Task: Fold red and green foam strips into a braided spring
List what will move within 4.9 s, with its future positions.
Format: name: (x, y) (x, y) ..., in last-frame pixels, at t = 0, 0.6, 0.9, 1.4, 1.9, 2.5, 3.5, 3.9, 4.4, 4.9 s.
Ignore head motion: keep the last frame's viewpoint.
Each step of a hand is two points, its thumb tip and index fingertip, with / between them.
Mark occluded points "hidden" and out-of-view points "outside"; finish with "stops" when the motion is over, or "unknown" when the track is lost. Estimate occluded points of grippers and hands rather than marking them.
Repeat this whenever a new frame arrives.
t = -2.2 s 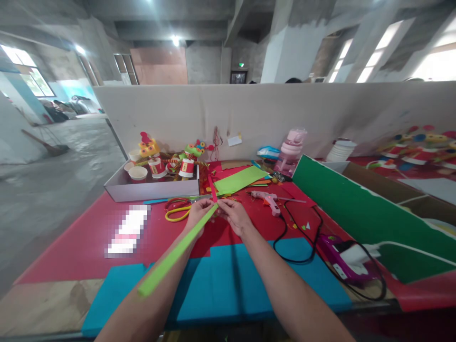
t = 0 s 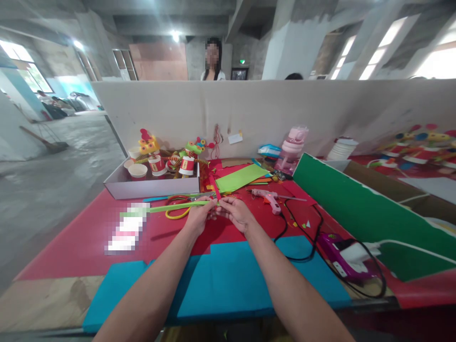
right hand: (218, 200)/(219, 202) (220, 200)/(220, 201) (219, 200)/(220, 201) (224, 195)/(225, 194) (220, 200)/(221, 202) (217, 200)/(218, 202) (219, 197)/(219, 198) stops

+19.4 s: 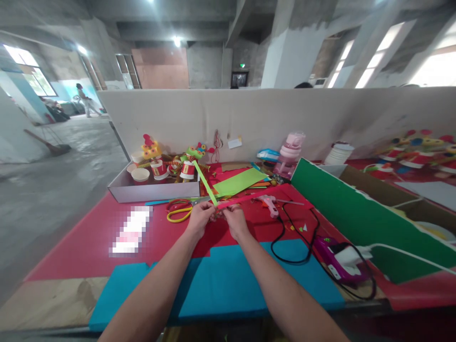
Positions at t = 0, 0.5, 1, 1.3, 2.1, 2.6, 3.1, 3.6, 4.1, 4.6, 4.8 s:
left hand: (216, 211)/(214, 211) (225, 209)/(221, 210) (225, 207)/(219, 211) (219, 203)/(218, 210) (218, 203)/(214, 207) (219, 203)/(215, 206) (218, 205)/(216, 208) (220, 206)/(214, 210) (219, 205)/(214, 210) stops

